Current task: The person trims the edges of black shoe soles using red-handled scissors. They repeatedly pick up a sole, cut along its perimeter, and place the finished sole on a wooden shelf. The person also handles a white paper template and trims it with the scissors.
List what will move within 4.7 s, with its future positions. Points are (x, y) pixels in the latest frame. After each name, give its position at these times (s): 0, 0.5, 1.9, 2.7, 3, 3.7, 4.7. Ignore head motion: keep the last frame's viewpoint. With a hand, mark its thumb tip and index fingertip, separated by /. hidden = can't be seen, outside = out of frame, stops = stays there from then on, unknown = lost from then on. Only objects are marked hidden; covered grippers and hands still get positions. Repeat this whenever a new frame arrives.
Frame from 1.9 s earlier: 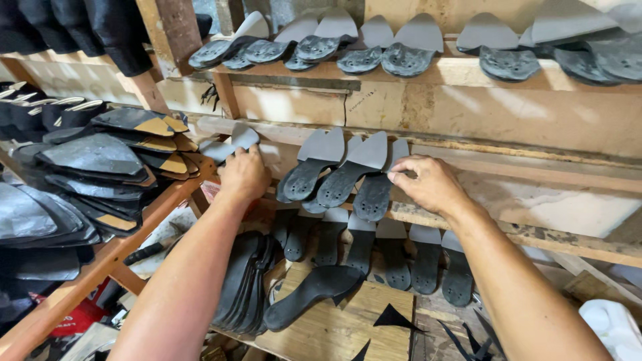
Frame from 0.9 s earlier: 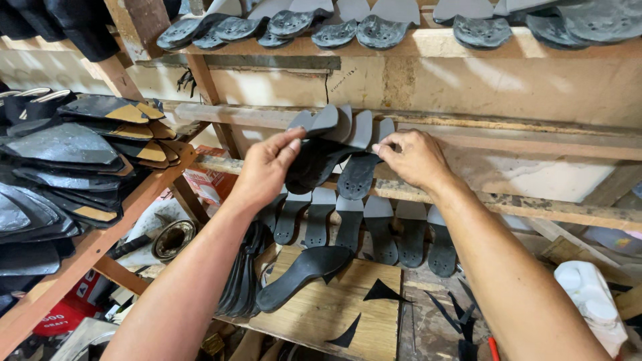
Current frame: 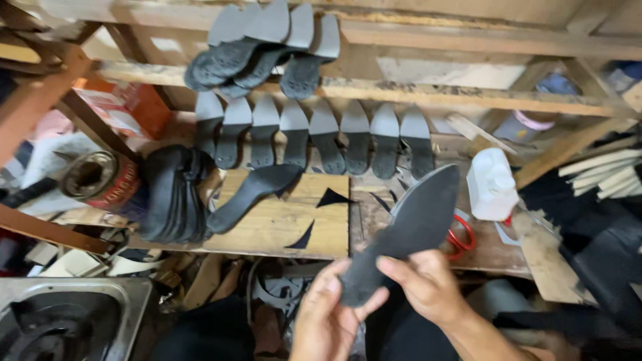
black shoe sole with grey pointed toe: (401, 233) (475, 307) outside (393, 321) (407, 309) (375, 302) (360, 298)
black fabric sheet: hidden (409, 317) (370, 328) (393, 356) (393, 354) (406, 359) (402, 359)
left hand: (330, 280)/(347, 264) (404, 275)/(404, 268) (326, 297)/(329, 276) (327, 300)/(335, 302) (323, 329)/(327, 282) (320, 332)/(336, 309) (319, 337)/(336, 313)
right hand: (388, 260)/(376, 246) (469, 319)/(462, 304) outside/(445, 338) (464, 324)/(456, 295) (467, 317)/(470, 281) (396, 255)/(398, 232) (372, 251)/(374, 228)

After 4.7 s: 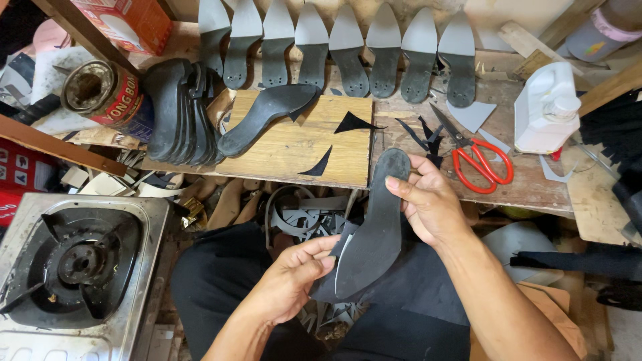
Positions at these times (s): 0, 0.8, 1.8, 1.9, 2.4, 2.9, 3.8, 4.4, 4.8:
black shoe sole with grey pointed toe: (375, 229) (374, 229) (351, 227) (352, 227) (355, 211) (359, 208) (312, 190) (331, 159) (330, 209)
black fabric sheet: (413, 286) (413, 288) (406, 283) (407, 286) (419, 258) (424, 258) (409, 229) (487, 194) (423, 243)
red-handled scissors: (469, 150) (469, 150) (469, 150) (469, 150) (469, 150) (466, 155) (428, 321) (578, 281) (423, 326)
left hand: (331, 261)/(350, 241) (330, 261)/(347, 242) (341, 256)/(351, 248) (343, 255)/(352, 249) (353, 236)/(363, 223) (353, 224)/(364, 214) (308, 207)/(317, 194) (326, 187)/(337, 172) (331, 229)/(337, 215)
right hand: (392, 182)/(396, 158) (389, 182)/(391, 158) (375, 253)/(375, 189) (374, 257)/(379, 187) (439, 177)/(453, 141) (477, 177)/(480, 154) (419, 319)/(407, 301) (568, 299)/(545, 271) (415, 292)/(406, 280)

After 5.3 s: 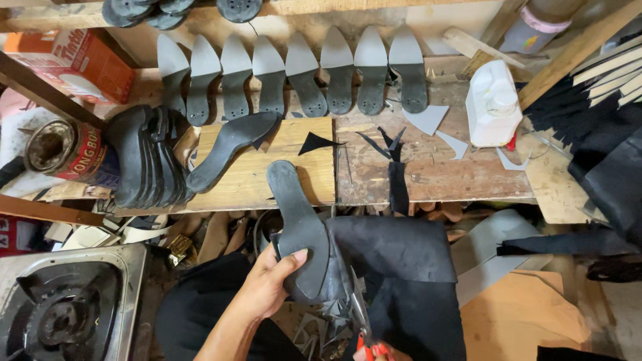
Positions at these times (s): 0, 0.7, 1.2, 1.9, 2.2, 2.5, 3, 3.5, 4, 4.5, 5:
black shoe sole with grey pointed toe: (300, 229) (297, 237) (297, 241) (292, 236) (297, 241) (300, 240) (302, 236) (359, 268) (338, 246) (314, 269) (320, 268)
black fabric sheet: (391, 251) (385, 251) (386, 253) (382, 254) (387, 255) (387, 255) (410, 254) stops
red-handled scissors: (366, 331) (363, 336) (358, 322) (353, 314) (353, 303) (355, 303) (369, 282) (455, 212) (417, 259) (371, 292) (366, 290)
left hand: (303, 253)/(311, 238) (299, 263)/(308, 246) (301, 267)/(310, 249) (295, 263)/(302, 244) (299, 268)/(307, 250) (301, 268)/(311, 249) (299, 263)/(311, 259) (313, 289)/(316, 279) (297, 247)/(301, 229) (294, 249)/(298, 229) (306, 246)/(312, 228)
right hand: (369, 309)/(364, 300) (368, 333)/(361, 326) (365, 327)/(357, 323) (358, 327)/(350, 328) (360, 324)/(352, 325) (362, 324)/(354, 328) (380, 309)/(364, 303) (413, 235)/(422, 220) (386, 266)/(396, 265) (369, 294)/(392, 305) (374, 307)/(365, 302)

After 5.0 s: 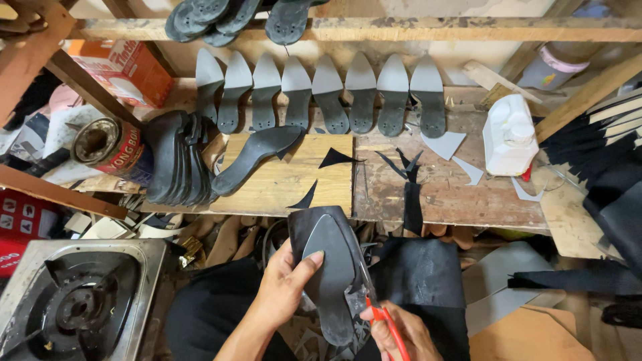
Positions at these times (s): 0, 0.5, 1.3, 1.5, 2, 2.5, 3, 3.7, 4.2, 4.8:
black shoe sole with grey pointed toe: (330, 279) (339, 270) (340, 273) (338, 276) (322, 273) (308, 276) (339, 302) (351, 265) (288, 210) (312, 225)
red-handled scissors: (373, 306) (385, 290) (393, 288) (390, 282) (398, 297) (405, 320) (448, 286) (448, 260) (389, 318) (382, 302)
left hand: (318, 256)/(325, 239) (335, 246)/(344, 229) (342, 251)/(352, 241) (343, 257)/(354, 242) (331, 255)/(337, 224) (318, 259)/(327, 218) (347, 298)/(366, 243) (349, 303)/(359, 276) (304, 229)/(302, 205) (327, 245)/(325, 222)
right hand: (379, 325)/(370, 320) (392, 308)/(374, 300) (400, 305)/(381, 302) (399, 302)/(380, 297) (407, 324)/(395, 319) (416, 352)/(411, 345) (422, 327)/(423, 307) (409, 285)/(422, 276) (387, 323)/(382, 321) (390, 323)/(368, 307)

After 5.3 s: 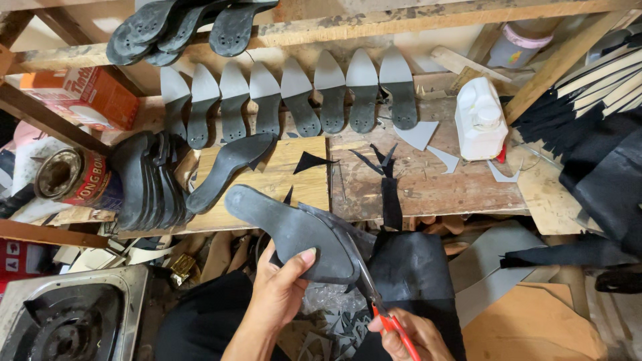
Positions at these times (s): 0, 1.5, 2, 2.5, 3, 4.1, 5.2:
black shoe sole with grey pointed toe: (292, 234) (314, 246) (316, 249) (350, 297) (351, 259) (315, 269) (318, 275)
red-handled scissors: (379, 309) (387, 306) (400, 296) (444, 250) (443, 263) (382, 301) (380, 303)
left hand: (307, 253)/(307, 230) (326, 276)/(328, 249) (327, 285)/(330, 256) (317, 340)/(324, 328) (304, 285)/(309, 253) (297, 261)/(300, 241) (302, 266)/(305, 246)
right hand: (389, 333)/(380, 333) (407, 311)/(389, 327) (412, 324)/(400, 321) (414, 272)/(413, 259) (410, 271)/(420, 271) (392, 318)/(381, 318) (391, 313)/(379, 318)

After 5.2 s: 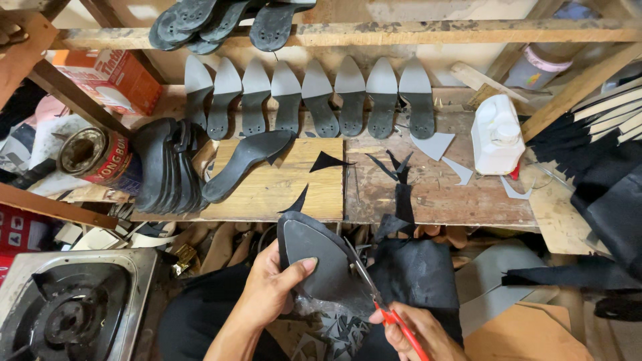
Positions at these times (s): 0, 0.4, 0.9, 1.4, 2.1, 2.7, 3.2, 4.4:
black shoe sole with grey pointed toe: (326, 273) (330, 274) (327, 274) (333, 275) (357, 262) (359, 303) (369, 273) (318, 243)
red-handled scissors: (382, 308) (382, 306) (387, 303) (420, 193) stops
left hand: (312, 262)/(316, 243) (315, 264)/(319, 244) (310, 262)/(315, 244) (317, 262)/(320, 240) (341, 267)/(344, 250) (345, 294)/(352, 287) (364, 308)/(358, 273) (308, 257)/(304, 237)
right hand: (391, 319)/(379, 323) (390, 324)/(376, 328) (387, 322)/(384, 323) (419, 203)/(439, 199) (357, 293)/(383, 251) (361, 289)/(360, 256) (385, 256)/(387, 238) (323, 149)/(323, 135)

